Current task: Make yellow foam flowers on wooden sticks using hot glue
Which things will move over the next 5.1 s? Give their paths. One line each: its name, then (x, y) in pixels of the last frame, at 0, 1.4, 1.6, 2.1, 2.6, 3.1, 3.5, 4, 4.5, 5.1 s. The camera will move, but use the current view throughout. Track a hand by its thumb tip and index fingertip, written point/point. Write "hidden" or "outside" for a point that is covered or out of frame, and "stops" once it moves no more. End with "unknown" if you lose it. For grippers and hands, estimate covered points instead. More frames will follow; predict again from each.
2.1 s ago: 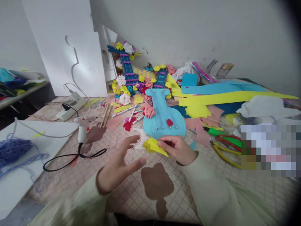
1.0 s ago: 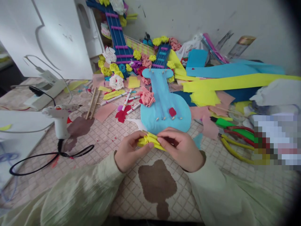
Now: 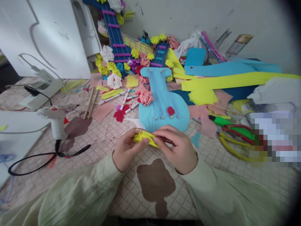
yellow foam flower: (145, 137) (135, 130) (130, 124) (151, 137) (150, 146) (152, 143) (152, 144) (153, 144) (154, 145) (155, 152)
short wooden stick: (160, 138) (154, 132) (160, 128) (173, 131) (166, 137) (169, 133) (168, 134) (169, 139) (168, 140) (165, 139)
left hand: (149, 140)/(149, 137) (135, 129)/(134, 125) (128, 122)/(128, 120) (151, 146)/(149, 133) (157, 158)/(155, 143) (152, 150)/(152, 140) (150, 150)/(149, 142) (149, 151)/(151, 141) (150, 152)/(153, 142) (153, 157)/(152, 147)
right hand: (158, 138)/(151, 136) (163, 135)/(160, 131) (167, 131)/(164, 126) (158, 138)/(161, 133) (151, 147)/(151, 138) (156, 142)/(154, 137) (157, 144)/(152, 137) (155, 149)/(152, 142) (154, 150)/(154, 143) (157, 152)/(162, 151)

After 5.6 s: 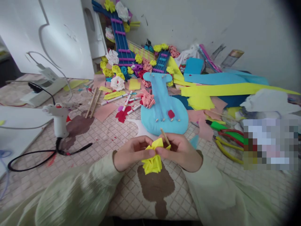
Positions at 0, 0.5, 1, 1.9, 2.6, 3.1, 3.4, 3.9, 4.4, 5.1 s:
yellow foam flower: (154, 157) (154, 154) (155, 150) (153, 143) (154, 145) (153, 145) (154, 145) (150, 149) (151, 151) (149, 153)
short wooden stick: (166, 138) (165, 137) (165, 135) (162, 136) (162, 137) (162, 136) (162, 135) (159, 141) (158, 142) (156, 141)
left hand: (157, 154)/(155, 150) (156, 153)/(154, 149) (158, 153)/(153, 150) (154, 146)/(151, 144) (156, 150)/(153, 145) (155, 146)/(154, 146) (156, 148)/(155, 145) (154, 146)/(156, 144) (153, 147)/(156, 142) (151, 144)/(155, 139)
right hand: (157, 150)/(158, 149) (158, 151)/(157, 147) (158, 150)/(158, 145) (155, 147)/(156, 145) (156, 149)/(156, 146) (156, 149)/(155, 146) (155, 147)/(156, 146) (160, 143)/(154, 137) (158, 143)/(155, 137) (163, 143)/(151, 141)

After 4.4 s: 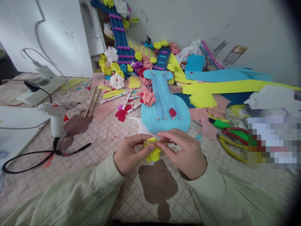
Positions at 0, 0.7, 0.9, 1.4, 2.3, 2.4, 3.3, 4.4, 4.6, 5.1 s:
yellow foam flower: (152, 151) (151, 153) (151, 154) (151, 154) (151, 157) (151, 157) (151, 156) (153, 145) (152, 147) (151, 144)
right hand: (160, 142)/(156, 137) (165, 142)/(153, 141) (165, 142)/(153, 140) (163, 142)/(153, 138) (165, 144)/(153, 143) (164, 144)/(153, 143) (158, 144)/(159, 142) (160, 144)/(161, 140) (159, 143)/(159, 138) (160, 142)/(159, 138)

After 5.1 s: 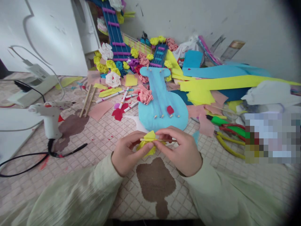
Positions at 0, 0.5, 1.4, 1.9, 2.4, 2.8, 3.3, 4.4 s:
white hot glue gun: (50, 118) (50, 118) (50, 118) (50, 118) (50, 118) (50, 118) (50, 118) (69, 205)
left hand: (152, 145)/(154, 141) (152, 143)/(153, 139) (150, 143)/(152, 139) (150, 143)/(151, 140) (149, 141)/(151, 140) (149, 139)/(148, 140) (135, 139)/(137, 127) (82, 189)/(91, 173)
right hand: (157, 140)/(156, 136) (158, 138)/(156, 133) (158, 139)/(158, 137) (158, 140)/(156, 138) (156, 140)/(154, 138) (157, 139)/(154, 140) stops

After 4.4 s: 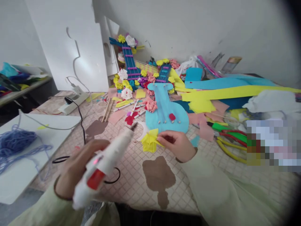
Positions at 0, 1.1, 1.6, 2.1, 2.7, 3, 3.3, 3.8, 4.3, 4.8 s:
white hot glue gun: (103, 166) (138, 171) (140, 168) (139, 168) (135, 169) (134, 168) (134, 168) (83, 122) stops
left hand: (108, 161)/(114, 152) (115, 174)/(129, 162) (117, 172)/(131, 162) (118, 171)/(129, 164) (116, 171)/(128, 164) (117, 169)/(126, 164) (120, 168)/(126, 163) (95, 130)/(94, 130) (92, 124)/(86, 130) (130, 148)/(128, 131)

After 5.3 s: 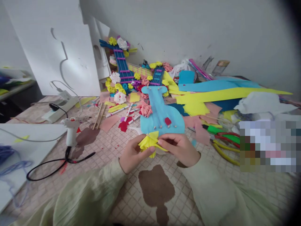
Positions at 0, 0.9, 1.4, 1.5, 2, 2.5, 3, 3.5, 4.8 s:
yellow foam flower: (150, 143) (147, 147) (146, 147) (146, 146) (143, 143) (143, 143) (142, 141) (140, 137) (150, 150)
short wooden stick: (162, 140) (156, 145) (155, 145) (154, 144) (152, 142) (152, 142) (153, 141) (156, 137) (161, 142)
left hand: (156, 148)/(154, 146) (151, 152)/(151, 152) (151, 151)/(151, 149) (150, 150)/(150, 149) (146, 146)/(148, 144) (146, 145)/(148, 144) (146, 145)/(146, 142) (143, 143)/(143, 138) (152, 155)/(153, 150)
right hand: (158, 141)/(156, 143) (155, 148)/(154, 148) (155, 148)/(156, 152) (156, 147)/(155, 151) (158, 145)/(154, 148) (158, 145)/(154, 151) (162, 143)/(155, 148) (167, 139)/(157, 141) (153, 151)/(158, 151)

